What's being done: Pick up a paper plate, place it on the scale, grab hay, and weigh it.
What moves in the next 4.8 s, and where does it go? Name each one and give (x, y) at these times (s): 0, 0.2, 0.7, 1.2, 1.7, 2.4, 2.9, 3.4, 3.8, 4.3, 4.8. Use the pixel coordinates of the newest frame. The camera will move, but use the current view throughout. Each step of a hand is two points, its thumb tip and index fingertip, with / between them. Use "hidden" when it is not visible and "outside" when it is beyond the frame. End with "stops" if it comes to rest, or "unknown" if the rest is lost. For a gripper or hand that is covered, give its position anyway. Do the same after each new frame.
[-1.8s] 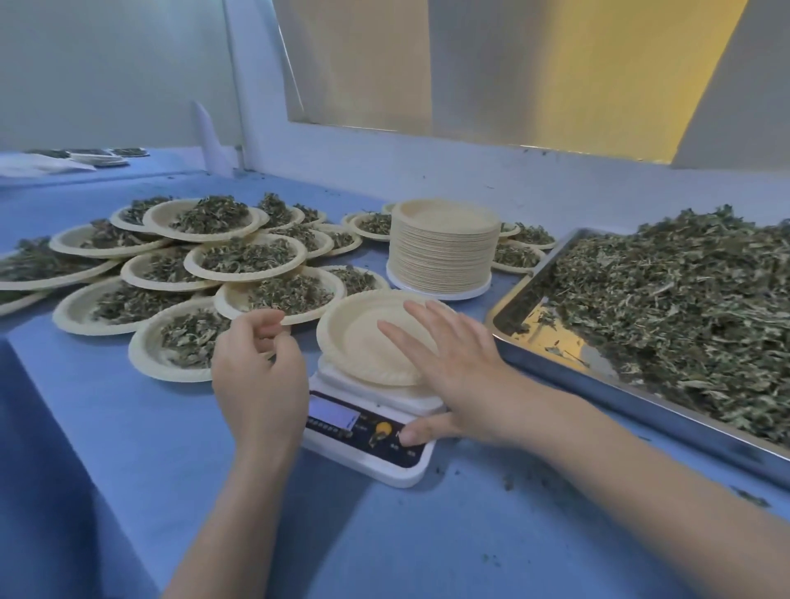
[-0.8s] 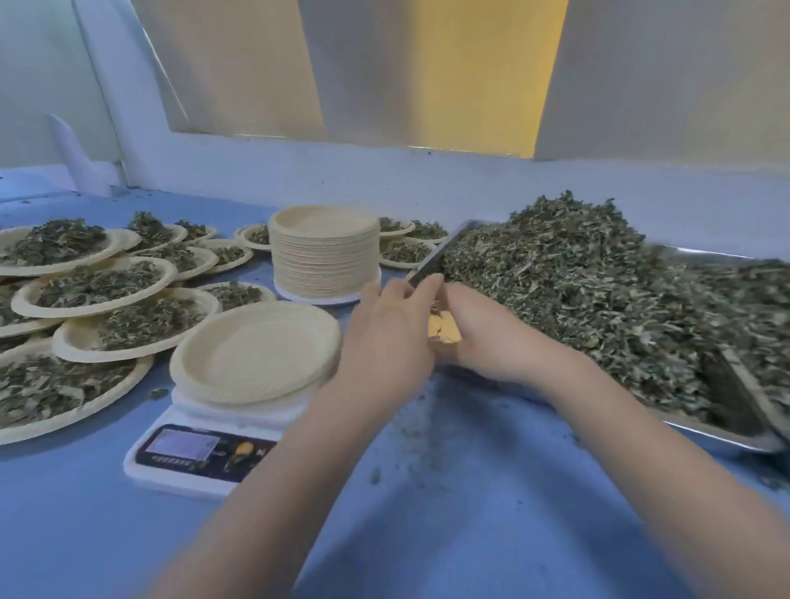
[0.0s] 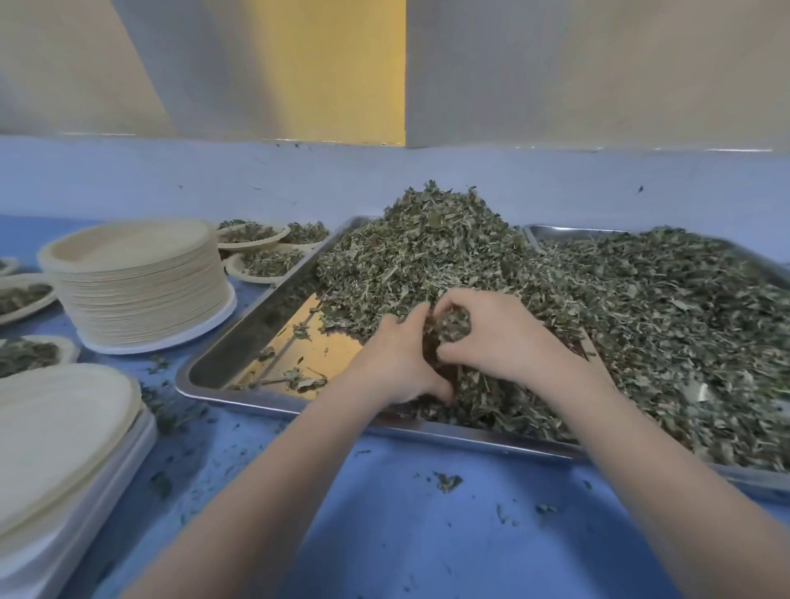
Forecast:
handful of hay: (447, 331) (432, 313) (174, 271) (3, 447) stops
small bunch of hay: hidden hidden hidden hidden hidden hidden hidden hidden (368, 367) (325, 350) outside
left hand: (454, 397)/(432, 301) (442, 366)/(407, 267) (183, 334)/(174, 252) outside outside outside (300, 354)/(293, 320) (357, 384)/(345, 354) (336, 388)/(341, 360) (317, 384)/(313, 363) outside
right hand: (433, 351)/(430, 315) (428, 313)/(425, 285) (124, 291)/(130, 255) outside outside outside (302, 336)/(311, 312) (367, 406)/(351, 363) (375, 405)/(350, 351) (325, 383)/(333, 375) outside

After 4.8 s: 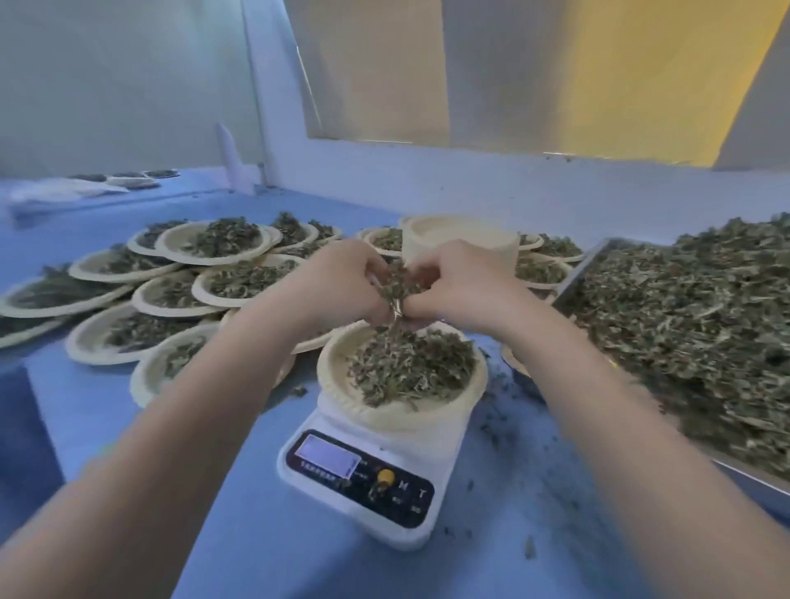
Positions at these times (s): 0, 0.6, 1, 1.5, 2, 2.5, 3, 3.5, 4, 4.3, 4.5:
beige paper plate: (402, 371) (402, 371) (402, 371) (402, 371) (406, 370) (264, 281) outside outside outside stops
small bunch of hay: (396, 284) (422, 272) (633, 330) hidden hidden hidden hidden hidden hidden hidden hidden
left hand: (391, 316)/(393, 291) (430, 297)/(421, 284) (631, 365)/(623, 355) (494, 331)/(502, 317) (368, 328)/(340, 315) (221, 251)/(210, 234) outside outside outside outside (4, 257)/(25, 215)
right hand: (403, 313)/(414, 313) (436, 284)/(430, 282) (638, 346)/(637, 351) (498, 340)/(468, 311) (433, 435)/(425, 307) (290, 332)/(304, 226) outside outside outside outside (32, 284)/(10, 196)

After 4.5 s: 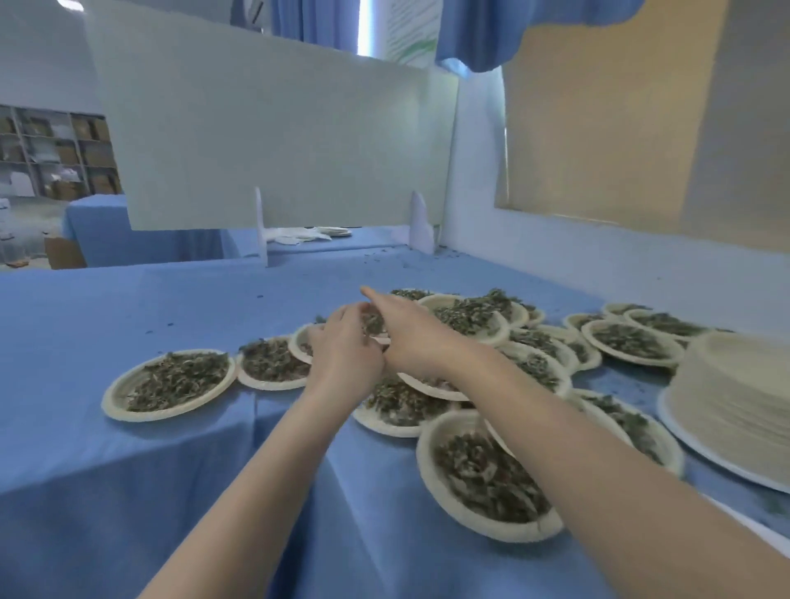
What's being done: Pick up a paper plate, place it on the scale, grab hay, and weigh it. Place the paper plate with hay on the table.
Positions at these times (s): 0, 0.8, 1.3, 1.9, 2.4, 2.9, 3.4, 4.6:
beige paper plate: hidden outside (781, 377) outside outside (768, 581) outside outside
left hand: (357, 334)/(368, 297) (765, 371)/(719, 354) (710, 363)/(697, 359) (730, 350)/(734, 366) (714, 480)/(706, 491) (670, 523)/(647, 493) (627, 518)/(631, 518) outside
right hand: (366, 359)/(360, 281) outside outside outside outside outside outside outside

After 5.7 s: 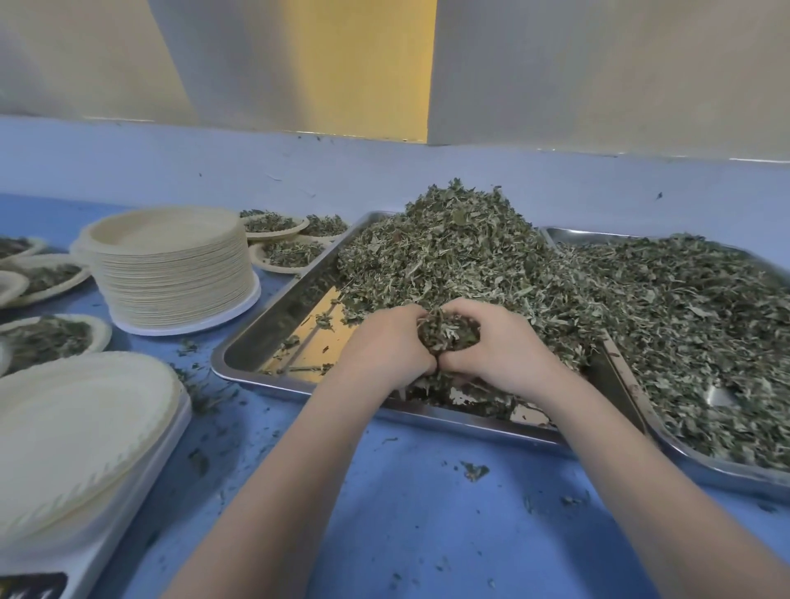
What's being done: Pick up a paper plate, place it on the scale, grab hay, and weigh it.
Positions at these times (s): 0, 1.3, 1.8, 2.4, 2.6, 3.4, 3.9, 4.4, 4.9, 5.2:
handful of hay: (446, 333) (57, 424) (57, 424) (57, 424) (57, 424) (57, 424) (57, 424) hidden hidden hidden
small bunch of hay: hidden hidden hidden hidden hidden (384, 346) (168, 298) outside hidden hidden
left hand: (428, 352)/(432, 314) outside/(15, 347) outside outside (169, 349)/(205, 302) (365, 359)/(370, 345) (154, 319)/(170, 305) outside outside outside
right hand: (437, 362)/(428, 316) outside/(33, 362) outside/(24, 369) outside/(29, 333) (171, 334)/(159, 336) (376, 379)/(374, 369) (162, 340)/(157, 321) outside outside/(2, 357) outside/(17, 357)

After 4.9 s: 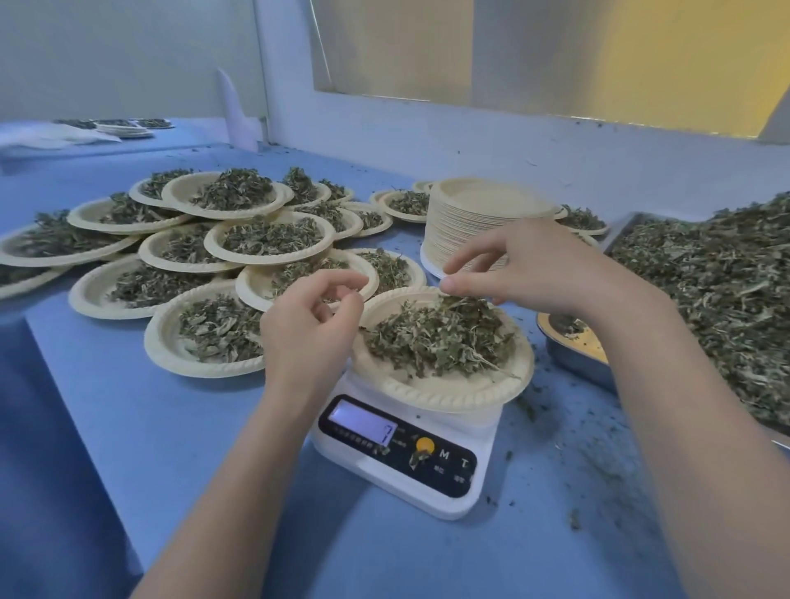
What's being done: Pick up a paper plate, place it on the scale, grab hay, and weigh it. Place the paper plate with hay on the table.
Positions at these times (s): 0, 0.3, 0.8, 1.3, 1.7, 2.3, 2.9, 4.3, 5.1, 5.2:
beige paper plate: (441, 348) (441, 348) (436, 343) (132, 247) outside outside outside hidden hidden hidden
beige paper plate: hidden hidden hidden hidden hidden hidden hidden (495, 188) (436, 312) (434, 327)
left hand: (350, 292)/(371, 277) (348, 296)/(367, 280) (359, 308)/(361, 314) (64, 247)/(85, 255) outside outside outside (448, 183)/(459, 181) (369, 302)/(373, 291) (370, 316)/(370, 296)
right hand: (432, 281)/(439, 275) (441, 287)/(444, 278) (478, 297)/(514, 318) (268, 221)/(261, 225) (6, 191)/(3, 208) outside outside (540, 200)/(544, 185) (496, 312)/(488, 256) (491, 326)/(486, 264)

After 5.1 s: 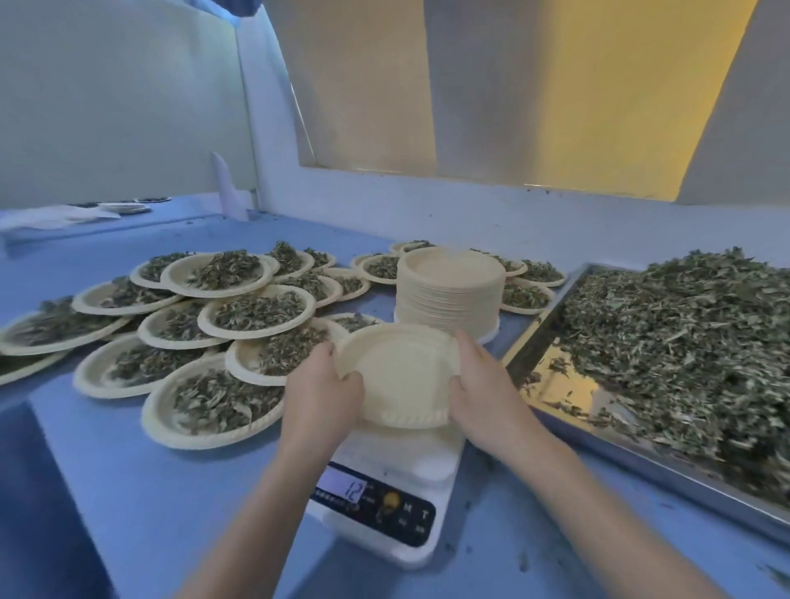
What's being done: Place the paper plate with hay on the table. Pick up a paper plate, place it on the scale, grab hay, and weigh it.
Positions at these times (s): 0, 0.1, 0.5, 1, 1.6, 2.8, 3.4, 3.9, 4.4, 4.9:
beige paper plate: (401, 375) (400, 389) (398, 398) stops
handful of hay: hidden hidden hidden hidden hidden (671, 413) (649, 350) (430, 320) (403, 394) (403, 394)
left hand: (342, 371)/(346, 360) (343, 383)/(343, 365) (334, 378)/(333, 391) (336, 383)/(329, 393) (532, 360)/(526, 322) (671, 461)/(631, 358) (635, 384)/(637, 332) (426, 359)/(429, 303) (372, 344)/(381, 313) (315, 357)/(315, 342)
right hand: (451, 373)/(443, 324) (449, 385)/(443, 330) (442, 367)/(453, 324) (438, 356)/(459, 326) (533, 347)/(544, 318) (694, 453)/(686, 371) (635, 382)/(627, 318) (415, 352)/(409, 299) (401, 353)/(394, 324) (379, 342)/(382, 337)

